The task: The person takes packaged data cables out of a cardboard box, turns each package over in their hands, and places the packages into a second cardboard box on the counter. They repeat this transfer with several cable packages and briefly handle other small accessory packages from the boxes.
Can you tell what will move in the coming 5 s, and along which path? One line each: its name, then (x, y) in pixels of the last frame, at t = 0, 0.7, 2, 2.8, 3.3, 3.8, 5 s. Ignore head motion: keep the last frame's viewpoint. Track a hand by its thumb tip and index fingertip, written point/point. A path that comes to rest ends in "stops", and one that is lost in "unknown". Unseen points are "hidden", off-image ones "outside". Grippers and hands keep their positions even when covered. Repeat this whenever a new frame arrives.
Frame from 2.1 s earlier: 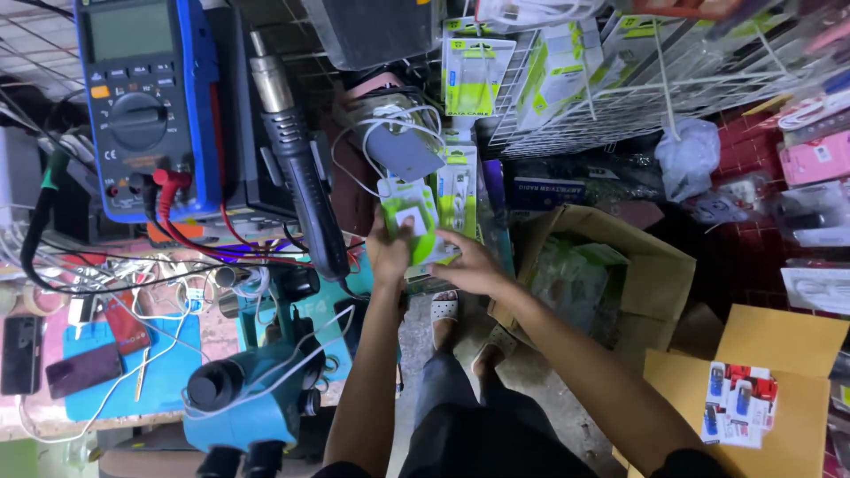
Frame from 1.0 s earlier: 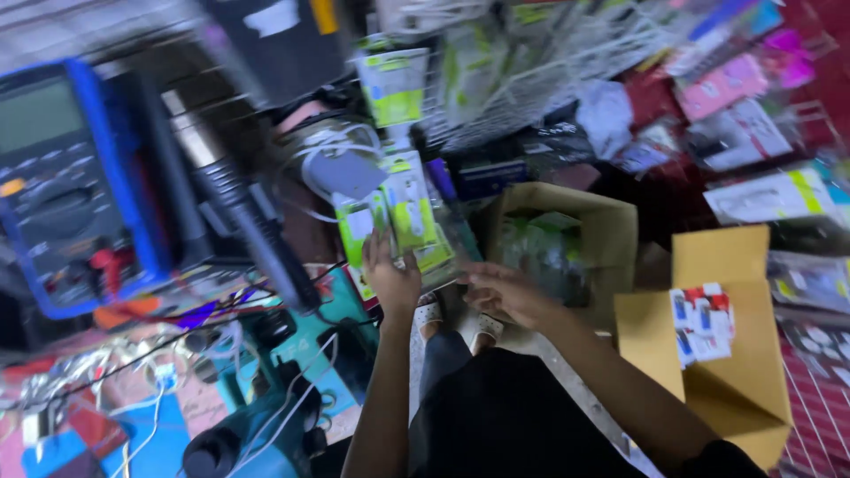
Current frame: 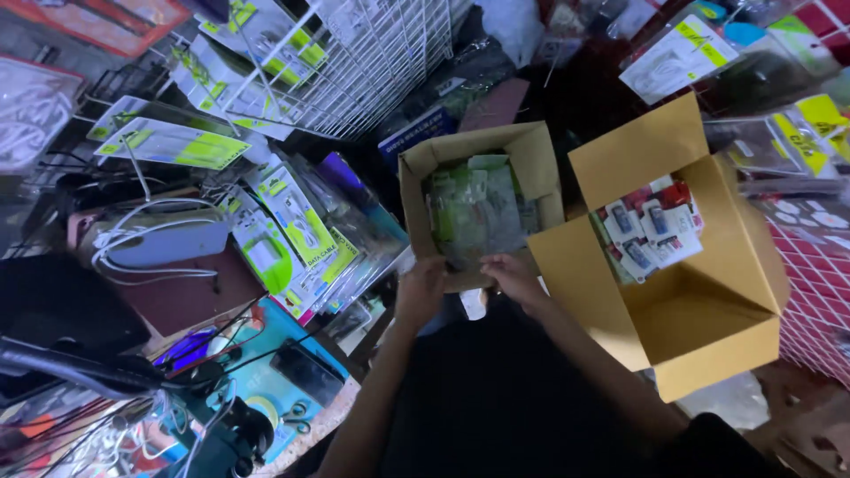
green and white charger pack: hidden hidden hidden (502, 158) (506, 174) (511, 167) (522, 181)
left hand: (444, 274)/(441, 260) (451, 266)/(448, 255) (460, 207)/(450, 206) (489, 167)/(470, 138) (486, 170)/(493, 160) (490, 197)/(496, 188) (489, 203)/(481, 195)
right hand: (487, 267)/(483, 260) (484, 282)/(481, 276) (492, 227)/(507, 215) (505, 210)/(510, 201) (505, 224)/(506, 214) (517, 217)/(507, 217) (520, 207)/(514, 201)

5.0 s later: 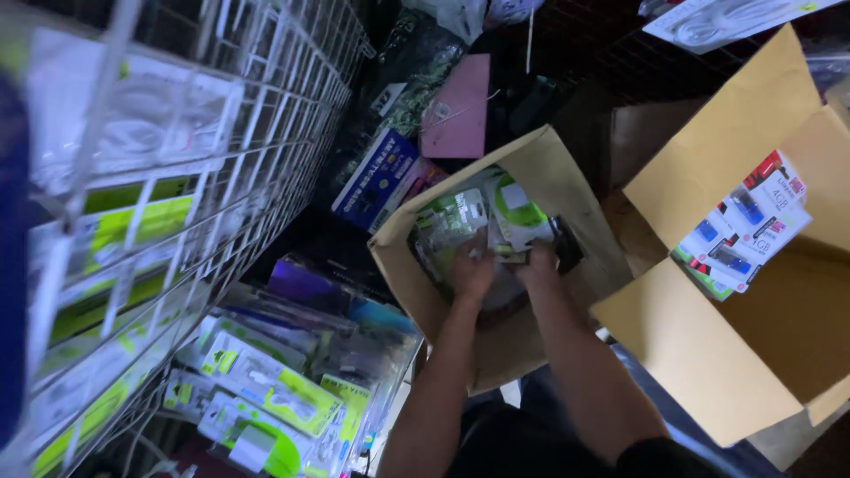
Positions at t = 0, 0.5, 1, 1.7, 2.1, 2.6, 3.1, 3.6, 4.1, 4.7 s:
clear plastic bag: hidden hidden hidden hidden hidden hidden (447, 222) (448, 223) (439, 265) (406, 140)
green and white charger pack: (517, 212) (510, 208) (503, 193) (492, 205) (489, 198) (496, 195) (469, 195) stops
left hand: (489, 251)/(476, 242) (487, 247)/(492, 236) (481, 213)/(485, 206) (465, 189)/(473, 191) (471, 196)/(464, 183) (485, 202)/(482, 190) (429, 222)/(408, 198) (435, 227)/(425, 215) (421, 253)/(425, 245) (372, 247)/(354, 214)
right hand: (525, 233)/(515, 226) (531, 241)/(525, 232) (525, 227)/(519, 226) (518, 234)/(514, 242) (523, 225)/(518, 224) (543, 225)/(535, 224) (458, 239)/(476, 227) (475, 237)/(471, 228) (461, 237)/(470, 232) (455, 242)/(444, 233)

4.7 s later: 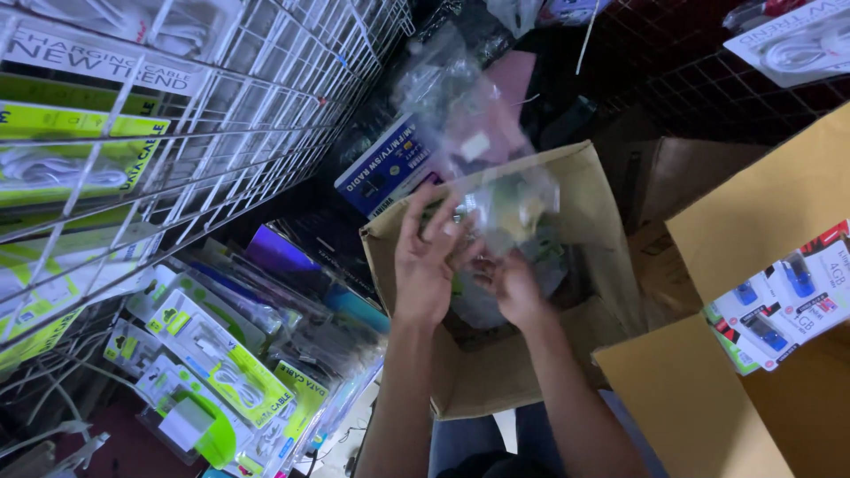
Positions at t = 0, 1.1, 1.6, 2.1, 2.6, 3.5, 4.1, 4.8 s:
clear plastic bag: (475, 139) (464, 40) stops
green and white charger pack: (533, 202) (533, 202) (533, 202) (533, 202) (533, 202) (533, 202) (533, 202) (511, 195)
lime data cable pack: hidden (454, 248) (519, 234) (523, 216) (508, 218) (464, 268) hidden hidden
left hand: (449, 227)/(431, 192) (437, 243)/(426, 226) (459, 244)/(426, 230) (448, 250)/(442, 249) (470, 239)/(458, 238) (471, 274)/(495, 263) (478, 271)/(471, 269) (478, 250)/(462, 239)
right hand: (498, 253)/(487, 242) (466, 256)/(473, 255) (543, 243)/(535, 247) (520, 245)/(566, 227) (502, 252)/(529, 234) (481, 284)/(489, 256) (504, 258)/(508, 240) (515, 251)/(529, 226)

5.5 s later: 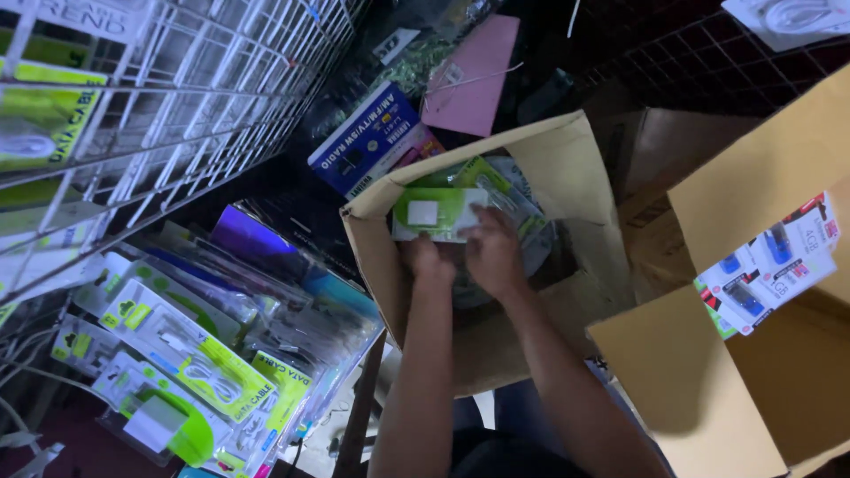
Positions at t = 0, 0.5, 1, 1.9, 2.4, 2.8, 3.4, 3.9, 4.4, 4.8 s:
green charger pack with white plug: (438, 214) (422, 198) (423, 195) (429, 186) stops
lime data cable pack: hidden (472, 273) (472, 273) hidden hidden (458, 244) (469, 229) (446, 224) (450, 229) (465, 237)
left hand: (425, 229)/(420, 215) (422, 212)/(429, 211) (423, 214)/(434, 208) (451, 258)/(428, 240) (457, 270)/(445, 245) (464, 265)/(452, 248) (464, 268)/(454, 244) (462, 268)/(451, 242) (471, 276)/(472, 271) (445, 255)/(442, 239)
right hand: (475, 240)/(462, 232) (490, 220)/(501, 192) (506, 218)/(513, 208) (475, 267)/(475, 263) (479, 265)/(471, 258) (502, 242)/(508, 223) (490, 229)/(524, 204) (475, 232)/(495, 194) (498, 218)/(505, 211) (479, 225)/(510, 208)

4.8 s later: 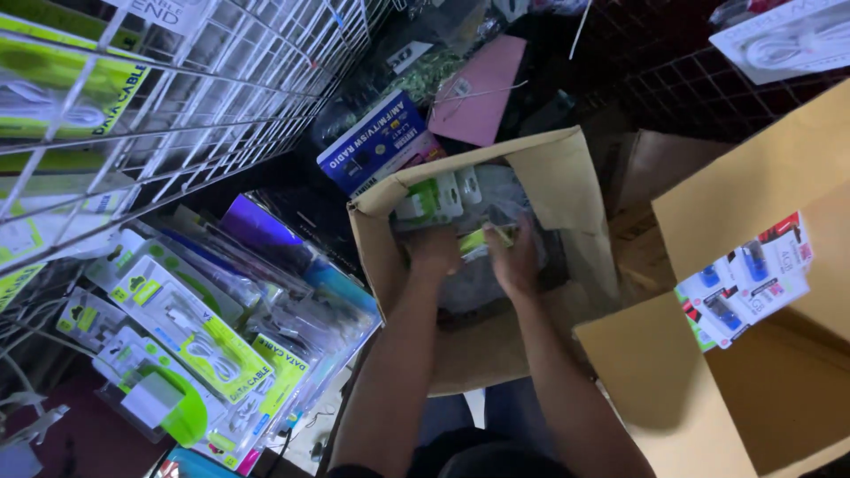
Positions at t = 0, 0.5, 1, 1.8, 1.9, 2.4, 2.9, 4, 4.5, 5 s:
lime data cable pack: (471, 242) (455, 224) (458, 220) (456, 230) (454, 228) (454, 225) (438, 234) hidden hidden hidden
left hand: (451, 258)/(448, 243) (464, 261)/(444, 214) (447, 241)/(435, 215) (478, 252)/(441, 242) (460, 258)/(479, 249) (444, 248)/(458, 235) (455, 268)/(470, 266) outside (204, 464)/(199, 436) (215, 472)/(190, 434)
right hand: (487, 230)/(518, 215) (488, 213)/(500, 206) (486, 232)/(498, 214) (487, 210)/(495, 218) (481, 208)/(493, 208) (473, 217)/(506, 196) (458, 235)/(504, 211) (394, 459)/(382, 410) (232, 467)/(228, 427) (195, 453)/(180, 400)

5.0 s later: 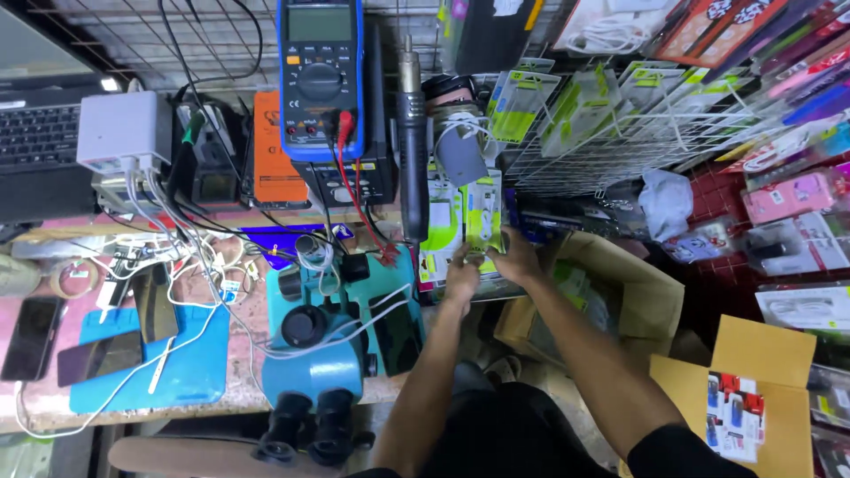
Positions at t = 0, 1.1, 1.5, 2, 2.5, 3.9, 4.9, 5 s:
white and lime data cable package: (483, 212) (482, 208) (488, 208) (485, 207) (496, 214) (607, 256) (609, 348) (607, 355)
left hand: (473, 266)/(470, 244) (467, 267)/(466, 249) (469, 260)/(467, 249) (472, 255)/(469, 245) (472, 255)/(472, 246) (703, 295)/(704, 276) (672, 322)/(737, 368) (662, 322)/(724, 374)
right hand: (487, 249)/(504, 226) (477, 236)/(504, 217) (486, 233)/(512, 213) (495, 223)/(512, 197) (506, 222)/(505, 220) (703, 336)/(693, 322) (761, 352)/(758, 330) (773, 360)/(772, 344)

